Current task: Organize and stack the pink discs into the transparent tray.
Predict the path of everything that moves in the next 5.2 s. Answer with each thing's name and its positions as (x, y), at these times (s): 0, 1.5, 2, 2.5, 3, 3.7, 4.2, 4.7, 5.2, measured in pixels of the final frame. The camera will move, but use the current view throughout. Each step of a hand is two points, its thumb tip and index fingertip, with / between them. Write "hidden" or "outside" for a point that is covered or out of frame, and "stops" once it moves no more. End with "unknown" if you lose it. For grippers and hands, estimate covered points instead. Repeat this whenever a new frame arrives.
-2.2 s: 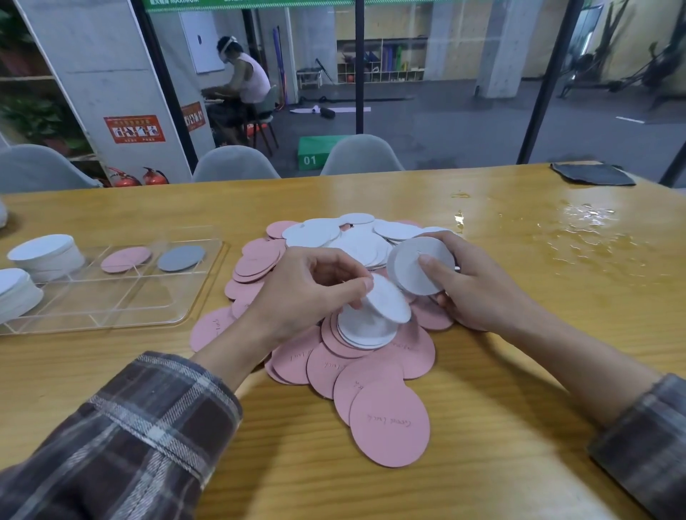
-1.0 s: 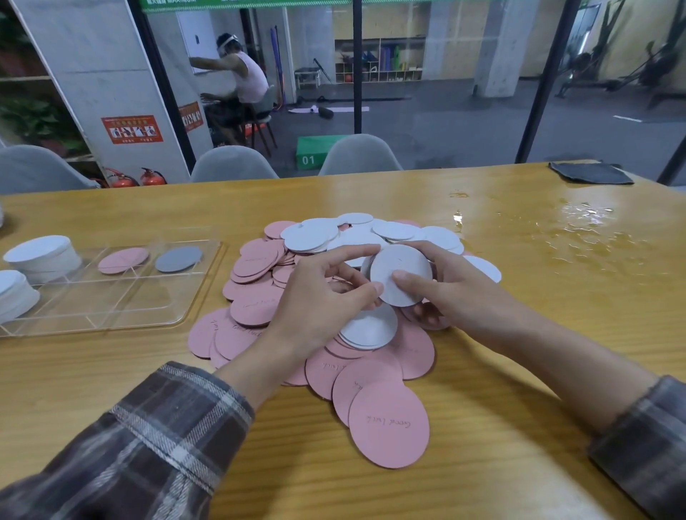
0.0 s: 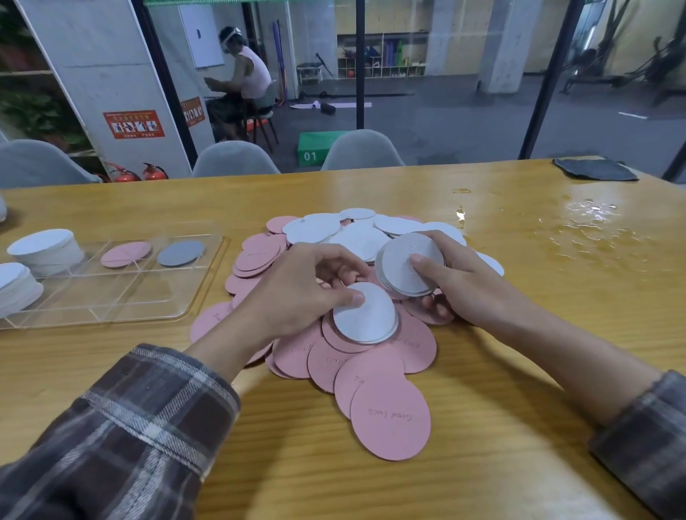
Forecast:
stack of white paper discs: (409, 265) (411, 267) (403, 279) (415, 265) (423, 263) (425, 262) (421, 266) (418, 258) (427, 258)
white paper disc: hidden (374, 319) (386, 289) hidden hidden hidden hidden hidden hidden
white paper disc: hidden hidden hidden (358, 242) (364, 248) (368, 282) (399, 269) hidden hidden
left hand: (360, 301)/(367, 278) (372, 333)/(380, 290) (376, 280)/(369, 263) (349, 267)/(344, 243) (362, 273)/(360, 245) (371, 309)/(367, 253) (378, 270)/(366, 262) (373, 270)/(355, 267) (357, 278)/(358, 264)
right hand: (414, 253)/(402, 245) (410, 259)/(402, 229) (403, 256)/(379, 252) (414, 259)/(405, 236) (421, 253)/(413, 234) (425, 252)/(416, 235) (425, 240)/(397, 240) (419, 245)/(411, 227) (426, 244)/(420, 229)

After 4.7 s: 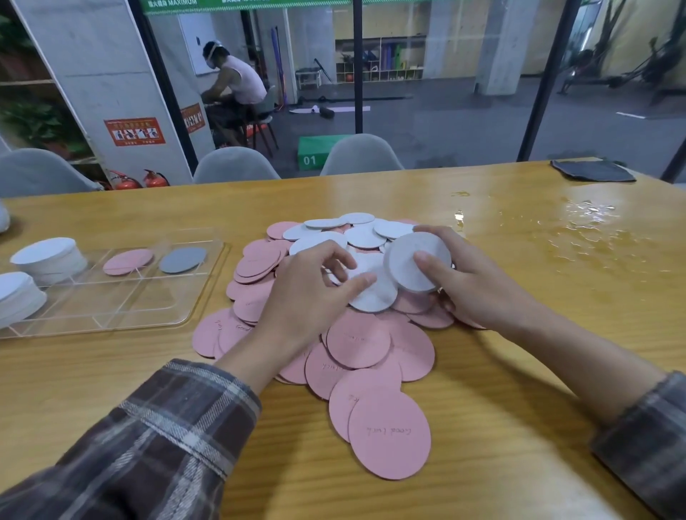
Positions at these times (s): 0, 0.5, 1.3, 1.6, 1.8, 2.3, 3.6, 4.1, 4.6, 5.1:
stack of white paper discs: (417, 263) (426, 262) (415, 266) (428, 261) (433, 254) (424, 260) (433, 259) (425, 264) (404, 282) (427, 266)
white paper disc: hidden hidden hidden hidden hidden hidden (382, 275) (397, 280) (403, 285) hidden
left hand: (372, 275)/(354, 272) (357, 283)/(357, 269) (365, 267)/(365, 262) (377, 288)/(365, 257) (367, 284)/(367, 259) (370, 266)/(367, 247) (378, 295)/(379, 274) (377, 275)/(375, 260) (380, 270)/(383, 253) (359, 278)/(354, 264)
right hand: (417, 250)/(410, 231) (424, 248)/(418, 233) (414, 255)/(404, 236) (426, 248)/(418, 232) (433, 243)/(425, 223) (429, 240)/(406, 229) (432, 246)/(424, 228) (424, 245)/(406, 233) (396, 273)/(385, 250) (422, 254)/(414, 236)

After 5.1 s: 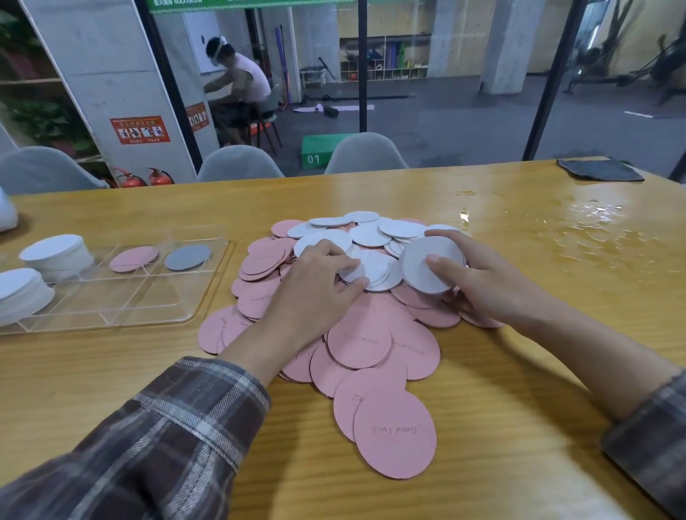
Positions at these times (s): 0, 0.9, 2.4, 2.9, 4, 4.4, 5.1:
white paper disc: (364, 268) (382, 272) hidden hidden hidden hidden hidden
white paper disc: hidden hidden (385, 277) (385, 277) (385, 277) (386, 278) (410, 271)
left hand: (364, 276)/(359, 262) (360, 254)/(364, 261) (369, 253)/(368, 258) (356, 247)/(361, 253) (394, 300)/(374, 272) (391, 292)/(379, 274) (384, 273)/(379, 268)
right hand: (428, 252)/(419, 235) (429, 248)/(418, 226) (434, 243)/(427, 222) (437, 238)/(420, 232) (432, 243)/(422, 229) (436, 242)/(425, 228) (435, 235)/(409, 235)

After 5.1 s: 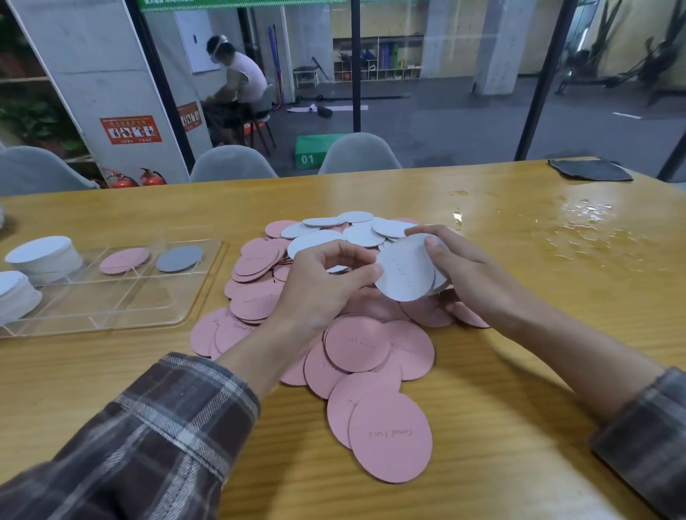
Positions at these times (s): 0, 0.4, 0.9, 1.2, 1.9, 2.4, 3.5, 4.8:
stack of white paper discs: (424, 265) (408, 275) (414, 273) (418, 269) (426, 263) (423, 273) (427, 262) (411, 267)
white paper disc: hidden hidden (329, 249) (351, 266) (353, 271) (399, 277) hidden hidden
white paper disc: hidden hidden hidden hidden hidden hidden (370, 277) (413, 267)
left hand: (378, 274)/(373, 268) (376, 268)/(370, 269) (337, 270)/(325, 246) (358, 285)/(350, 266) (362, 294)/(349, 232) (385, 273)/(375, 253) (368, 283)/(352, 257) (362, 254)/(361, 258)
right hand: (429, 235)/(403, 235) (401, 258)/(392, 246) (410, 257)/(399, 245) (412, 252)/(402, 238) (422, 244)/(411, 231) (421, 235)/(398, 244) (424, 239)/(412, 233) (411, 244)/(395, 238)

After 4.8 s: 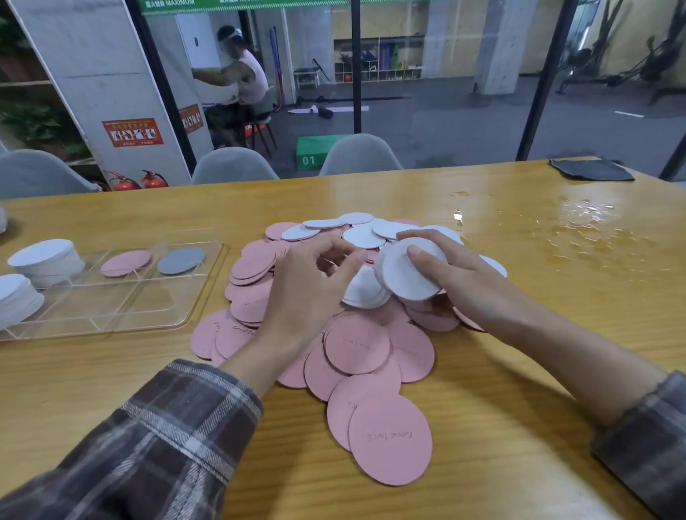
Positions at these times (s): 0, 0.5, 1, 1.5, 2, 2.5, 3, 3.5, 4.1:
stack of white paper discs: (411, 269) (423, 264) (427, 265) (434, 258) (418, 276) (415, 269) (424, 265) (426, 263) (405, 282)
white paper disc: (364, 286) (360, 279) (386, 275) (396, 289) (403, 272) hidden hidden hidden hidden
white paper disc: hidden hidden hidden hidden hidden (362, 289) (359, 289) (367, 274) (400, 284)
left hand: (362, 256)/(360, 260) (359, 281)/(356, 254) (368, 266)/(367, 262) (374, 280)/(379, 274) (377, 277)/(370, 270) (363, 270)/(356, 266) (354, 283)/(350, 281) (353, 262)/(352, 256) (386, 269)/(378, 262)
right hand: (410, 245)/(394, 240) (426, 237)/(410, 232) (429, 238)/(409, 235) (440, 232)/(424, 227) (422, 231)/(393, 242) (415, 245)/(400, 242) (424, 239)/(410, 234) (432, 235)/(410, 234) (404, 244)/(380, 255)

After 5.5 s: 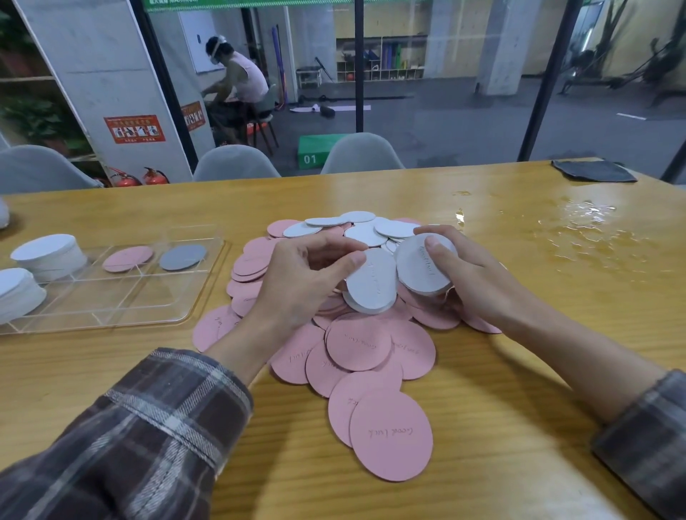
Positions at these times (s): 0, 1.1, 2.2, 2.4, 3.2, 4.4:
stack of white paper discs: (426, 264) (420, 268) (405, 276) (397, 267) (391, 275) (159, 241)
white paper disc: hidden (370, 292) (404, 277) hidden hidden hidden
left hand: (358, 258)/(360, 251) (367, 283)/(360, 273) (384, 266)/(373, 267) (385, 267)/(368, 224) (376, 277)/(370, 228) (133, 234)/(142, 220)
right hand: (428, 234)/(410, 231) (420, 240)/(404, 239) (402, 255)/(389, 244) (396, 264)/(398, 213) (398, 282)/(401, 232) (169, 229)/(182, 220)

